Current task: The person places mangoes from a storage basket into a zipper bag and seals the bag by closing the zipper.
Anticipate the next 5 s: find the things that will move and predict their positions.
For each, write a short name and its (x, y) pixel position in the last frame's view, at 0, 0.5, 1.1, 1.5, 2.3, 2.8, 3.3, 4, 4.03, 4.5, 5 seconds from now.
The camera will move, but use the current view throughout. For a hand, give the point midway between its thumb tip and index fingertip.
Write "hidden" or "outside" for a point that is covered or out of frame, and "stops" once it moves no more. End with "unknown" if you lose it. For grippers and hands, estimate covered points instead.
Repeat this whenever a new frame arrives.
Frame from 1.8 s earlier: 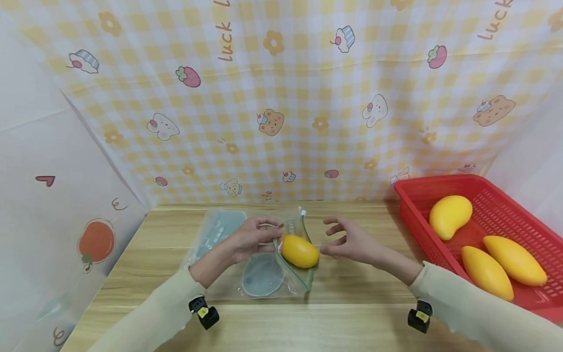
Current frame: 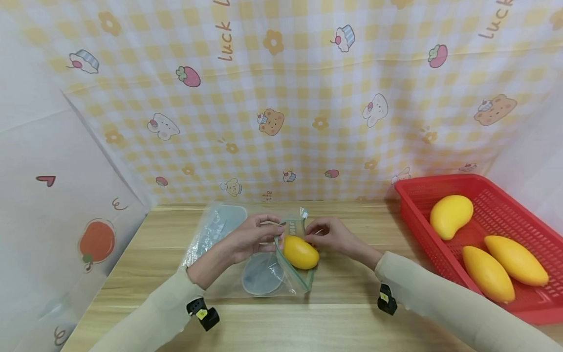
clear zipper bag with green seal: (257, 256) (262, 256) (276, 252) (280, 250) (282, 249) (289, 236) (291, 226) (300, 238) (301, 238) (305, 242) (310, 245)
yellow mango: (301, 252) (299, 261) (297, 261) (292, 263) (289, 262) (294, 257) (280, 254) (289, 256) stops
left hand: (281, 227) (277, 227) (277, 226) (279, 225) (278, 225) (271, 217) (265, 199) (287, 210) (288, 211) (298, 213) (306, 217)
right hand: (303, 239) (307, 238) (319, 230) (320, 230) (322, 246) (320, 223) (325, 207) (341, 212) (343, 211) (374, 204) (403, 204)

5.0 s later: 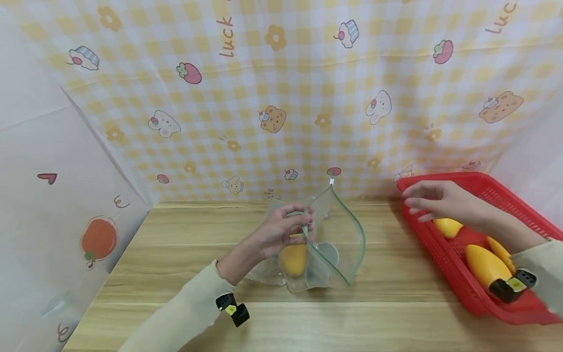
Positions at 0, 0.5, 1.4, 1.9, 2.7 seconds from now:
right hand: (406, 202) (425, 211) (453, 211) (466, 217) (481, 232)

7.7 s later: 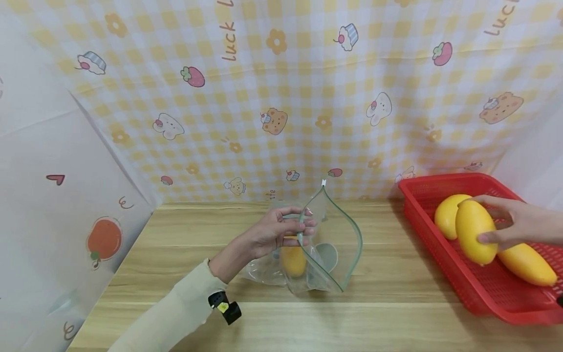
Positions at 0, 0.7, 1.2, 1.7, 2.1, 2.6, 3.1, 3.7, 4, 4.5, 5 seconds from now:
long yellow mango: (476, 232) (459, 229) (447, 230) (436, 227) (426, 226) (415, 224) (406, 224) (392, 224) (383, 223) (366, 221) (326, 249)
right hand: (468, 220) (455, 217) (442, 219) (433, 217) (424, 217) (412, 213) (402, 214) (388, 217) (378, 215) (360, 213) (355, 212)

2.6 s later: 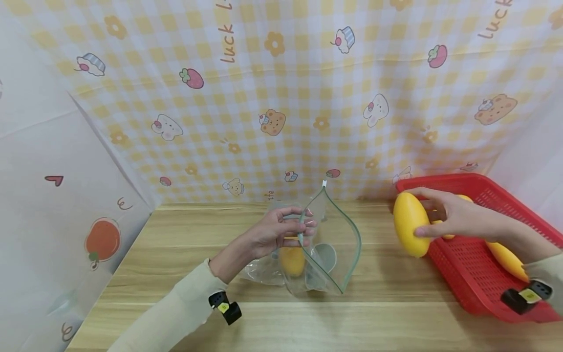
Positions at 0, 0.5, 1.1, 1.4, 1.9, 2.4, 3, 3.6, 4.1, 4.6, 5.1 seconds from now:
long yellow mango: (412, 224) (403, 224) (389, 224) (380, 223) (363, 220) (324, 249) (305, 267) stops
right hand: (408, 213) (399, 214) (385, 216) (375, 215) (357, 213) (352, 211) (364, 214) (386, 212) (416, 209) (433, 218) (444, 225)

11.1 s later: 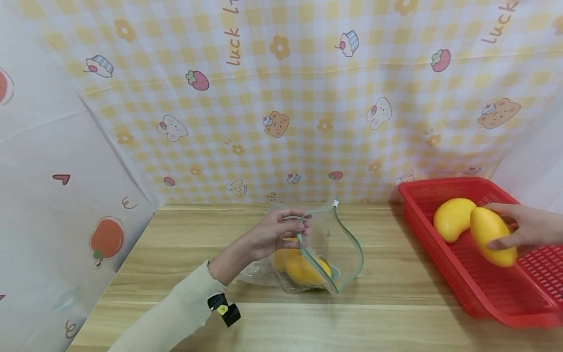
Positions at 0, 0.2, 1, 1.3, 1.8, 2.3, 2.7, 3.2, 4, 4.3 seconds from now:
long yellow mango: (493, 237) (490, 236) (481, 229) (476, 229) (465, 229) (457, 228) (451, 229) (440, 229) (427, 232) (423, 231)
right hand: (483, 231) (479, 230) (468, 224) (466, 223) (456, 222) (449, 221) (443, 221) (433, 221) (418, 225) (414, 226)

